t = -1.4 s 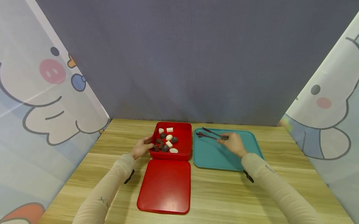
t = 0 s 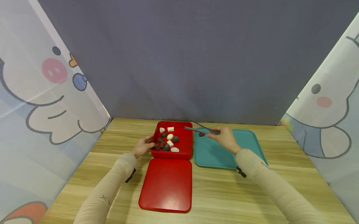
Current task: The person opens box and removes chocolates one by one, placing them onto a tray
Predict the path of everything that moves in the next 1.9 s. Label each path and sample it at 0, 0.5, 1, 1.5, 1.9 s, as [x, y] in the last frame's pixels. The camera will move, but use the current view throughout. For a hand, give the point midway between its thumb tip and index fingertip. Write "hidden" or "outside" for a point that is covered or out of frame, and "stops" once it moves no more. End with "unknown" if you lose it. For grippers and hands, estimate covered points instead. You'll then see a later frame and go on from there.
black tongs: [203, 129] [195, 133] [192, 137] [189, 138] [187, 138]
right hand: [209, 134] [201, 137] [197, 141] [193, 142] [191, 142]

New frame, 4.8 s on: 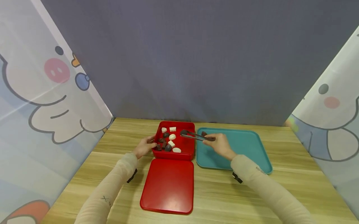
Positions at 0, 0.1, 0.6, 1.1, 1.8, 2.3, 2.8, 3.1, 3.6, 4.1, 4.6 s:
black tongs: [198, 136] [200, 136] [208, 136] [215, 135] [223, 137] stops
dark round chocolate: [184, 133] [186, 132] [194, 131] [201, 129] [210, 131] [212, 134] stops
right hand: [204, 141] [205, 141] [214, 142] [222, 140] [231, 142] [233, 144] [234, 145] [234, 145] [233, 146] [233, 146] [232, 142]

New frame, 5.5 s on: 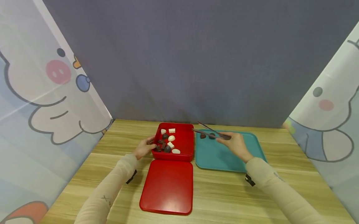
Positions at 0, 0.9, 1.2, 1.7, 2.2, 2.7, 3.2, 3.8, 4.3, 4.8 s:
black tongs: [213, 132] [198, 145] [194, 147] [190, 149] [188, 150] [188, 150] [188, 149] [188, 148] [189, 148] [191, 146]
right hand: [218, 138] [204, 149] [199, 152] [195, 153] [193, 153] [193, 153] [194, 153] [194, 153] [193, 153] [196, 151]

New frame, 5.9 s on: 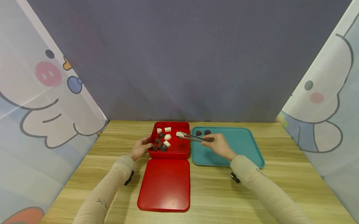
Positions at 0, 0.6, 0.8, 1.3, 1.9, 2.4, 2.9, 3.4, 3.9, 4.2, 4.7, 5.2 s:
black tongs: [196, 138] [204, 139] [207, 139] [216, 139] [223, 136] [227, 135] [230, 136] stops
white oval chocolate: [180, 134] [188, 136] [190, 135] [200, 133] [208, 131] [213, 130] [217, 130] stops
right hand: [202, 143] [211, 145] [213, 145] [223, 144] [231, 142] [235, 140] [238, 141] stops

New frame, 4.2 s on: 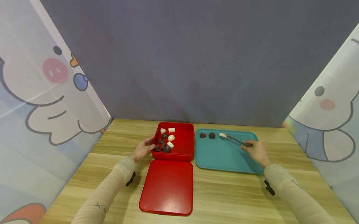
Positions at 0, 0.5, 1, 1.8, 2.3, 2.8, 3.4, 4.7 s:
black tongs: [236, 141] [235, 141] [235, 140] [231, 135] [222, 134] [209, 137] [195, 143] [182, 147]
right hand: [244, 147] [243, 147] [243, 147] [240, 142] [229, 141] [215, 143] [201, 148] [187, 151]

